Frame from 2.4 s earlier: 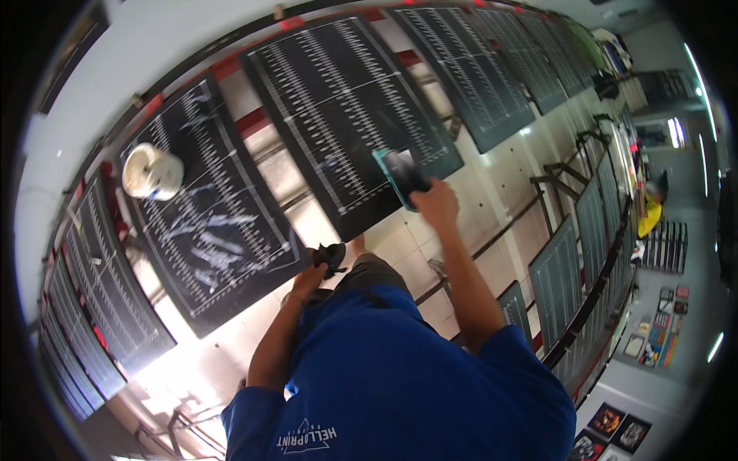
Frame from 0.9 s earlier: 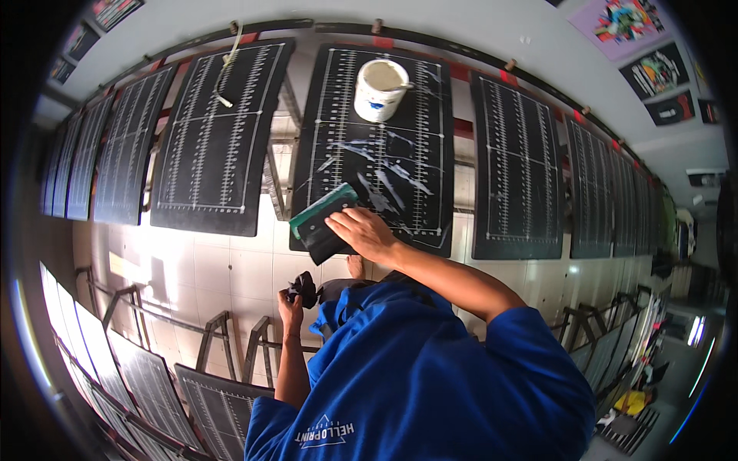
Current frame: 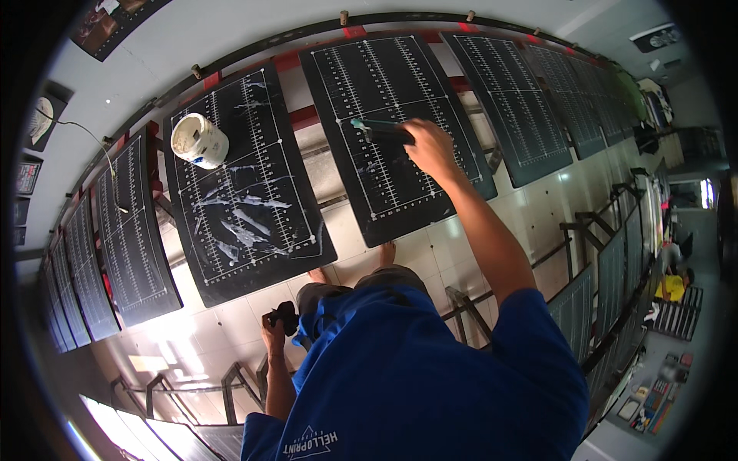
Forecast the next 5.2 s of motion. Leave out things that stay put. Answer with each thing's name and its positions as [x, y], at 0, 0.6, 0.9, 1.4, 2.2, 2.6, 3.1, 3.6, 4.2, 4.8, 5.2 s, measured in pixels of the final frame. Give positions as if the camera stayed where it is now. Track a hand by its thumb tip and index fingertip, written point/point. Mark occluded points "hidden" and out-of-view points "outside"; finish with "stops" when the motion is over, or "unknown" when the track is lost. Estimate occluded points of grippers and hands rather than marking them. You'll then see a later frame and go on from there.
squeegee with green blade: [383, 133] [392, 149] [427, 133] [457, 123] [433, 227] [460, 178] [497, 129] [511, 136] [531, 138] [553, 148] [547, 144]
dark cloth rag: [284, 318] [339, 332] [341, 334] [309, 314] [283, 297] [304, 301] [350, 254] [384, 245] [491, 193] [408, 234] [482, 208]
left hand: [279, 319]/[272, 314] [333, 338]/[323, 334] [335, 341]/[325, 337] [301, 319]/[294, 313] [277, 296]/[274, 288] [296, 303]/[291, 296] [356, 259]/[344, 255] [403, 239]/[394, 239] [509, 198]/[504, 191] [424, 230]/[414, 226] [499, 213]/[494, 207]
right hand: [408, 144]/[400, 129] [427, 140]/[410, 135] [453, 141]/[441, 127] [477, 134]/[471, 117] [436, 256]/[439, 248] [467, 204]/[466, 190] [513, 145]/[505, 134] [526, 148]/[518, 141] [546, 150]/[535, 141] [564, 164]/[558, 154] [560, 159]/[553, 147]

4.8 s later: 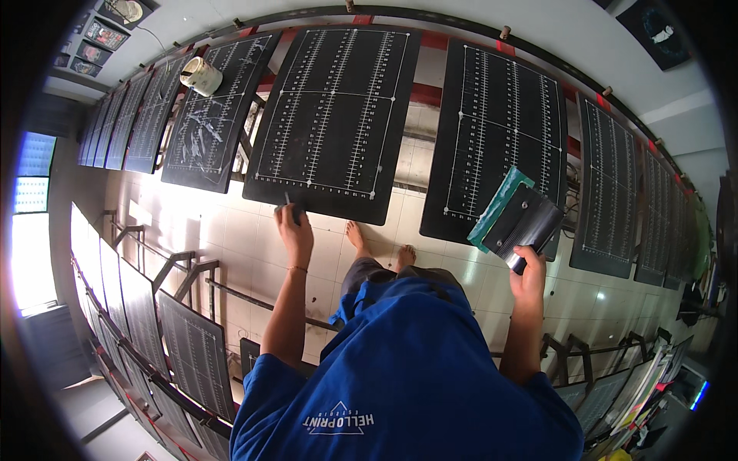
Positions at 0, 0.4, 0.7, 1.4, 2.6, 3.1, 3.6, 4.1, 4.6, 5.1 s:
squeegee with green blade: [515, 219] [502, 206] [509, 213] [506, 218] [431, 219] [346, 202] [217, 126] [181, 127] [184, 134] [200, 149]
dark cloth rag: [291, 210] [399, 241] [366, 231] [419, 143] [293, 53] [248, 175] [133, 170] [140, 139] stops
pale yellow cord: [161, 52] [161, 52] [161, 52] [161, 52] [161, 52] [161, 52] [161, 52] [157, 54] [183, 9] [183, 20]
left hand: [300, 214]/[293, 204] [400, 253]/[400, 244] [376, 242]/[376, 228] [420, 145]/[420, 140] [291, 63]/[289, 64] [255, 188]/[256, 190] [136, 179]/[136, 176] [166, 86]/[165, 84] [185, 17]/[188, 12] [182, 46]/[184, 41]
right hand: [518, 249]/[523, 232] [508, 235]/[513, 216] [512, 242]/[515, 225] [505, 244]/[512, 228] [416, 245]/[438, 233] [339, 229]/[356, 211] [215, 146]/[225, 129] [168, 143]/[187, 128] [167, 150]/[187, 139] [181, 167]/[203, 158]

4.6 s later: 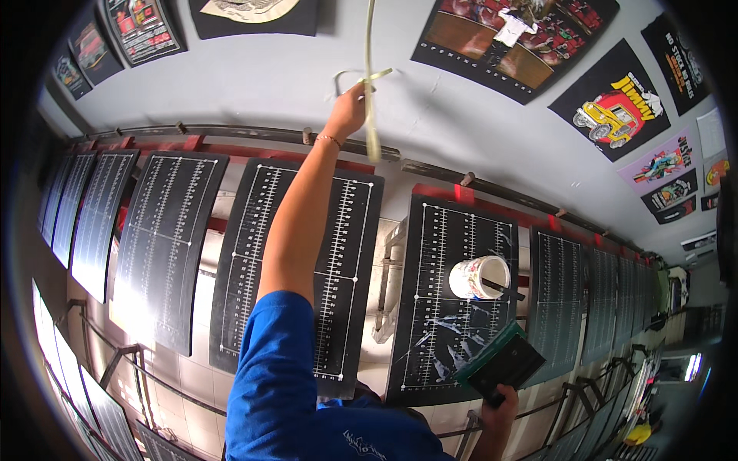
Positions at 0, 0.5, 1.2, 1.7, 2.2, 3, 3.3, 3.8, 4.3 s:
squeegee with green blade: [499, 363] [515, 372] [531, 328] [520, 345] [522, 385] [498, 366] [496, 357] [433, 393] [463, 265]
white tub of adhesive: [480, 279] [480, 279] [480, 279] [480, 279] [483, 275] [275, 241] [150, 267] [146, 276] [147, 282]
pale yellow cord: [369, 78] [350, 98] [370, 123] stops
left hand: [364, 97]/[370, 90] [325, 147]/[324, 137] outside/[600, 458] [440, 323]/[430, 302] [468, 293]/[453, 260] [296, 260]/[274, 233] [167, 273]/[150, 265] [169, 281]/[142, 279] [237, 344]/[229, 335]
right hand: [501, 388]/[505, 368] [513, 395]/[517, 378] [533, 343]/[531, 334] [522, 362]/[521, 350] [520, 403]/[522, 393] [497, 388]/[504, 373] [490, 377]/[499, 365] [443, 408]/[443, 396] [475, 282]/[478, 266]

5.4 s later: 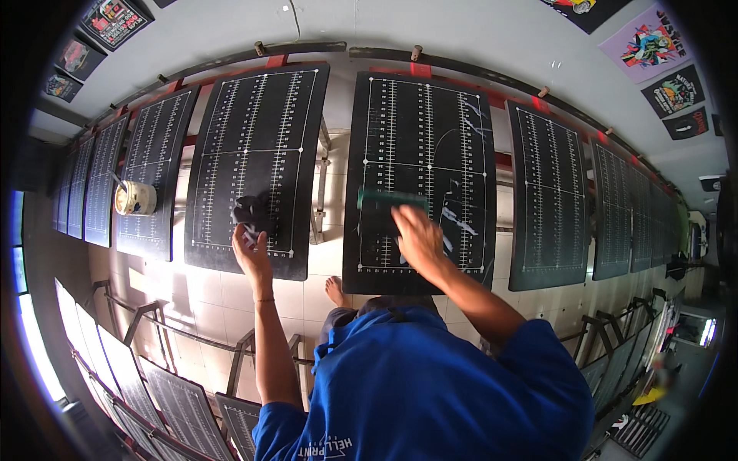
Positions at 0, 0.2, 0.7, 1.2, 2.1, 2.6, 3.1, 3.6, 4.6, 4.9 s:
squeegee with green blade: [390, 211] [423, 213] [421, 269] [400, 112] [376, 141] [420, 268] [385, 145] [388, 203] [424, 163] [378, 97]
dark cloth rag: [253, 217] [257, 214] [263, 207] [230, 237] [246, 247] [251, 233] [245, 240] stops
left hand: [262, 233]/[242, 224] [271, 225]/[251, 216] [275, 221]/[258, 212] [237, 247]/[229, 245] [258, 254]/[245, 252] [261, 240]/[247, 233] [257, 245]/[242, 240] [259, 246]/[247, 243] [258, 248]/[243, 244] [253, 248]/[238, 243]
right hand: [405, 234]/[395, 211] [447, 236]/[438, 215] [440, 289]/[429, 270] [421, 126]/[414, 114] [396, 159]/[393, 143] [438, 292]/[428, 273] [408, 159]/[396, 144] [406, 226]/[396, 199] [425, 184]/[433, 166] [366, 110]/[375, 105]

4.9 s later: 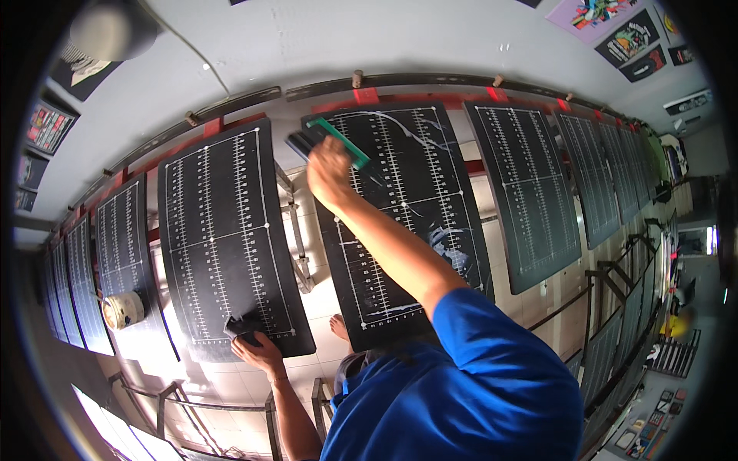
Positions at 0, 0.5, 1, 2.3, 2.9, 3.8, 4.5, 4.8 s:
squeegee with green blade: [326, 143] [431, 131] [388, 132] [461, 253] [478, 272] [395, 313] [379, 243] [438, 304]
dark cloth rag: [243, 330] [244, 327] [245, 330] [205, 336] [209, 326] [215, 322] [234, 352] [261, 390]
left hand: [254, 333]/[238, 332] [254, 331]/[241, 331] [253, 333]/[241, 334] [207, 342]/[199, 339] [217, 327]/[204, 325] [221, 334]/[211, 322] [240, 364]/[227, 357] [266, 398]/[258, 394]
right hand: [318, 161]/[325, 152] [416, 135]/[417, 138] [415, 134]/[400, 128] [473, 277]/[476, 262] [478, 297]/[487, 283] [419, 335]/[417, 319] [406, 264]/[393, 245] [467, 303]/[446, 298]

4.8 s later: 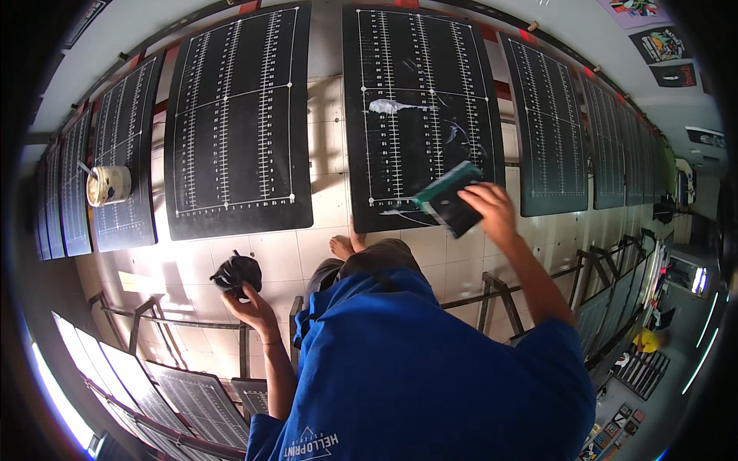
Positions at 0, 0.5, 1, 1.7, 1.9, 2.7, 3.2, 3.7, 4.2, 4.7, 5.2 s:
squeegee with green blade: [451, 199] [379, 206] [395, 225] [384, 110] [405, 48] [428, 70] [362, 36] [449, 95] [436, 76] [458, 71] [416, 136]
dark cloth rag: [238, 274] [257, 292] [264, 308] [280, 298] [284, 302] [299, 306] [293, 301] [296, 302] [285, 292] [305, 318] [301, 313]
left hand: [242, 284]/[234, 280] [262, 301]/[252, 299] [266, 315]/[255, 312] [281, 304]/[269, 302] [286, 306]/[274, 304] [300, 309]/[289, 309] [295, 306]/[282, 304] [297, 306]/[284, 304] [286, 294]/[275, 291] [305, 319]/[297, 319] [300, 313]/[291, 315]
right hand: [480, 206]/[461, 193] [420, 207]/[394, 199] [428, 232]/[408, 215] [403, 133]/[396, 114] [423, 61]/[421, 59] [438, 94]/[438, 77] [381, 38]/[377, 34] [468, 114]/[462, 90] [454, 98]/[449, 79] [468, 90]/[470, 77] [437, 139]/[421, 122]

